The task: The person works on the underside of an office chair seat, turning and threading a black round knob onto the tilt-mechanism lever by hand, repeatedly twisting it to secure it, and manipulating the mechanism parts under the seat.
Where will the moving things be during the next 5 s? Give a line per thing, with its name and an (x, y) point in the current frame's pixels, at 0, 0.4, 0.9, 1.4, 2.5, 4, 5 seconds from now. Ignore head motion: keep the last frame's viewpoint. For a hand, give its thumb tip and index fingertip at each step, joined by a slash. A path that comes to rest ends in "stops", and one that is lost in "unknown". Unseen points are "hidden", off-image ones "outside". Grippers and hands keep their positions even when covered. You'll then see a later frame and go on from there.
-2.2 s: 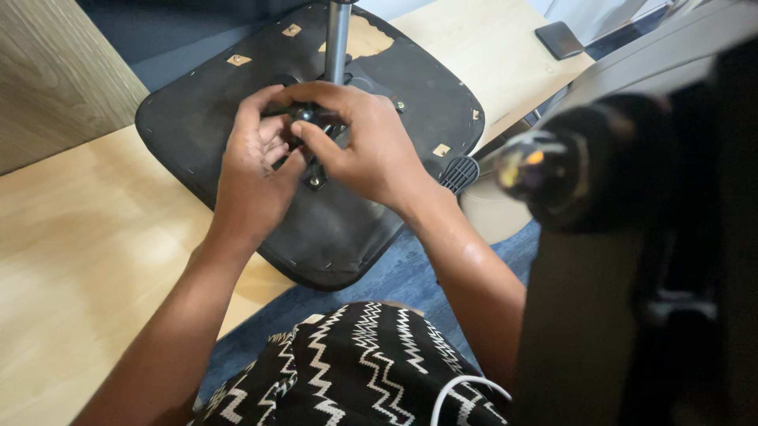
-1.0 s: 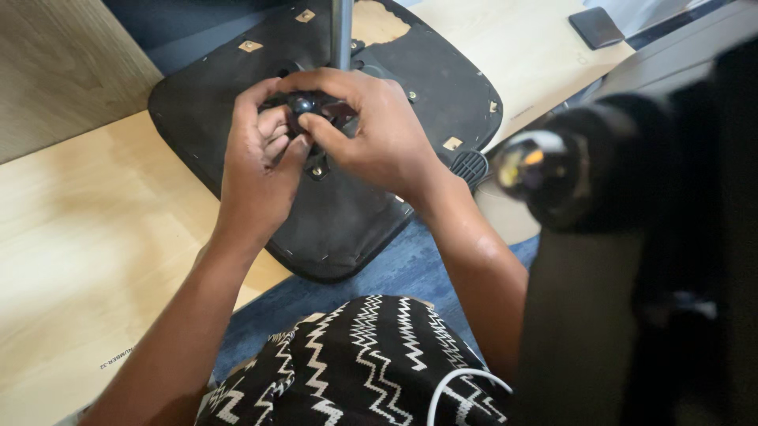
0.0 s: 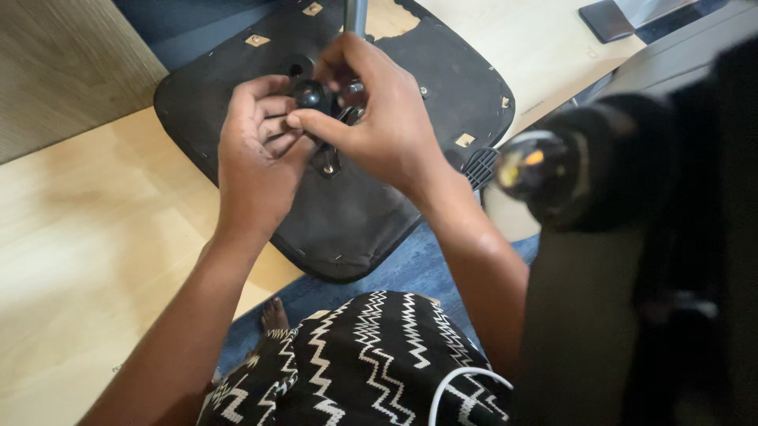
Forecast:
black-handled screwdriver: (309, 98) (309, 103) (306, 102) (295, 98) (291, 106) (289, 101) (297, 103)
left hand: (313, 136)/(283, 78) (324, 143)/(290, 81) (328, 141)/(282, 78) (325, 145)/(273, 68) (313, 136)/(268, 70) (306, 131)/(263, 66) (323, 150)/(271, 78)
right hand: (292, 114)/(321, 66) (291, 118)/(312, 75) (286, 126)/(307, 83) (286, 123)/(291, 74) (291, 119)/(277, 66) (274, 116)/(286, 69) (293, 123)/(291, 86)

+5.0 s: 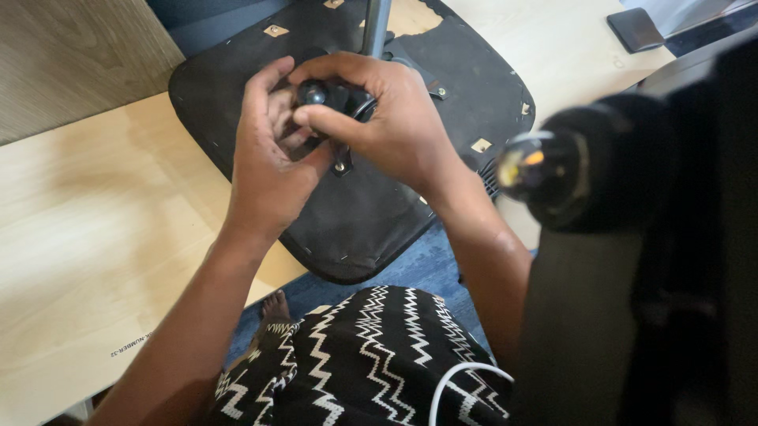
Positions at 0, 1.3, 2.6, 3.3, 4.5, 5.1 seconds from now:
black-handled screwdriver: (313, 97) (297, 102) (321, 92) (327, 100) (321, 89) (326, 91)
left hand: (336, 146)/(287, 69) (329, 130)/(288, 64) (339, 128)/(303, 65) (340, 131)/(303, 62) (334, 120)/(288, 62) (340, 129)/(290, 58)
right hand: (307, 117)/(308, 79) (298, 125)/(316, 75) (306, 108)/(323, 54) (301, 110)/(312, 70) (313, 123)/(329, 55) (311, 118)/(334, 58)

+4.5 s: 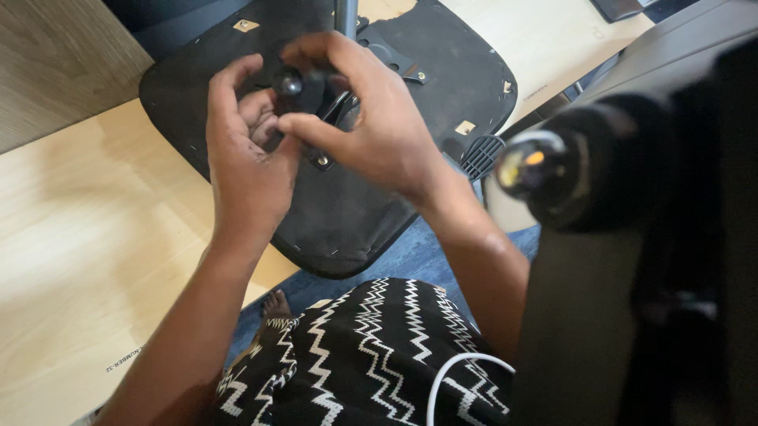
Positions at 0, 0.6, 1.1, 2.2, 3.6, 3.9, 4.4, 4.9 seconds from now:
black-handled screwdriver: (290, 88) (296, 90) (295, 96) (288, 97) (294, 97) (291, 100) (306, 101) (315, 104)
left hand: (308, 119)/(256, 63) (315, 127)/(258, 58) (316, 122)/(261, 58) (312, 143)/(256, 71) (304, 134)/(260, 68) (310, 136)/(263, 70) (315, 138)/(276, 71) (322, 139)/(282, 76)
right hand: (283, 123)/(294, 53) (281, 118)/(299, 55) (274, 117)/(297, 65) (267, 114)/(282, 71) (275, 121)/(307, 68) (292, 130)/(295, 84) (302, 128)/(298, 86) (308, 123)/(283, 85)

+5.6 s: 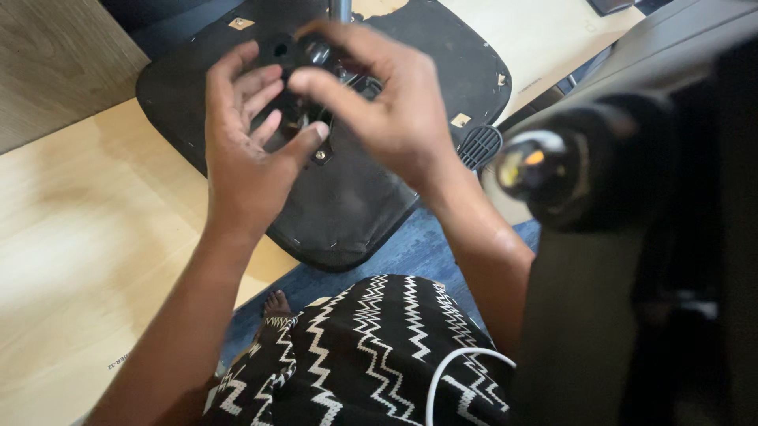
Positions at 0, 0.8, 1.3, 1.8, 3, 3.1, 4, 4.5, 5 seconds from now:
black-handled screwdriver: (311, 62) (427, 69) (415, 87) (441, 75) (354, 123) (355, 122) (367, 141) (362, 141) (366, 150)
left hand: (317, 140)/(253, 62) (319, 172)/(297, 144) (328, 145)/(328, 126) (315, 135)/(294, 121) (332, 109)/(335, 109) (334, 109)/(335, 108) (346, 114)/(342, 102) (338, 118)/(336, 102) (355, 122)/(344, 99)
right hand: (307, 83)/(316, 46) (461, 15)/(467, 9) (434, 58)/(462, 64) (464, 44)/(490, 51) (422, 113)/(451, 84) (438, 118)/(464, 84) (440, 146)/(452, 121) (456, 127)/(457, 130) (376, 160)/(371, 153)

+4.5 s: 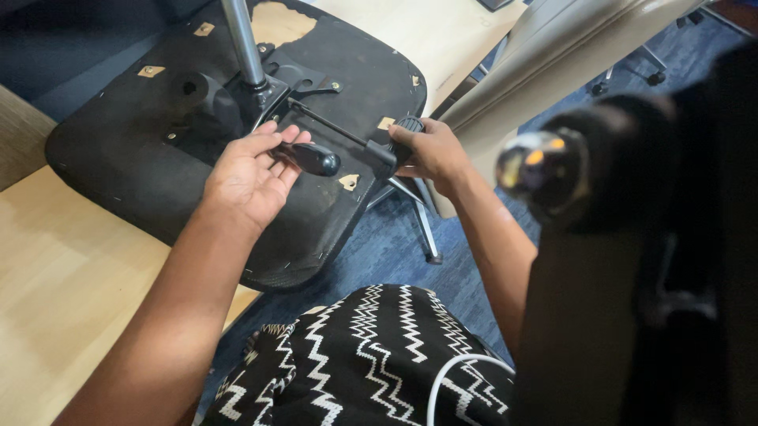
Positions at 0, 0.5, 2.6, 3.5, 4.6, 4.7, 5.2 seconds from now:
black-handled screwdriver: (306, 156) (307, 163) (264, 48) (272, 84) (278, 103) (278, 104) (279, 113)
left hand: (277, 138)/(274, 124) (292, 139)/(278, 119) outside (257, 19)/outside (264, 49)/(260, 3) (263, 50)/(264, 13) (265, 81)/(275, 69)
right hand: (392, 130)/(394, 133) (316, 170)/(313, 165) (294, 90)/(266, 96) (297, 117)/(290, 122) (307, 140)/(287, 147) (307, 140)/(288, 146) (309, 133)/(288, 142)

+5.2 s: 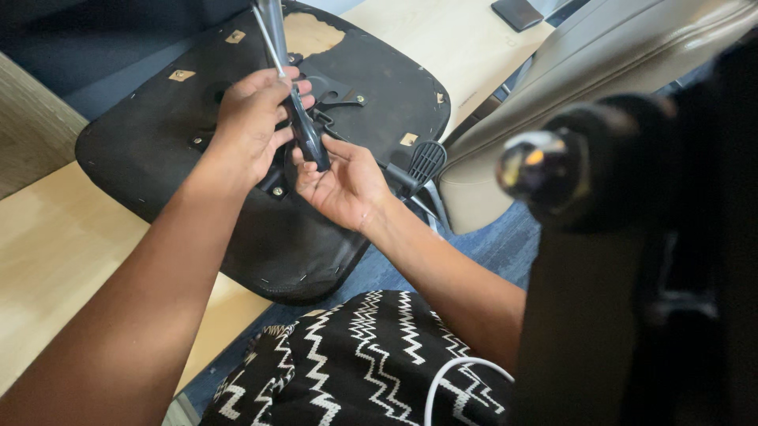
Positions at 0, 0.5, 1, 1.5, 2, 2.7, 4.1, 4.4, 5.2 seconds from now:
black-handled screwdriver: (297, 115) (322, 132) (321, 133) (316, 140) (314, 140) (301, 157) (318, 124) (312, 121) (303, 118)
left hand: (286, 85)/(295, 73) (296, 116)/(308, 113) (293, 115)/(294, 114) (284, 123)/(288, 126) (283, 125)/(290, 126) (276, 138)/(287, 140) (282, 141)/(295, 140) (282, 141)/(293, 140) (272, 138)/(290, 139)
right hand: (324, 136)/(304, 144) (348, 140)/(339, 148) (322, 142)/(345, 145) (306, 147)/(337, 136) (293, 149)/(334, 131) (288, 165)/(318, 147) (296, 126)/(333, 133) (292, 125)/(328, 127) (281, 124)/(319, 124)

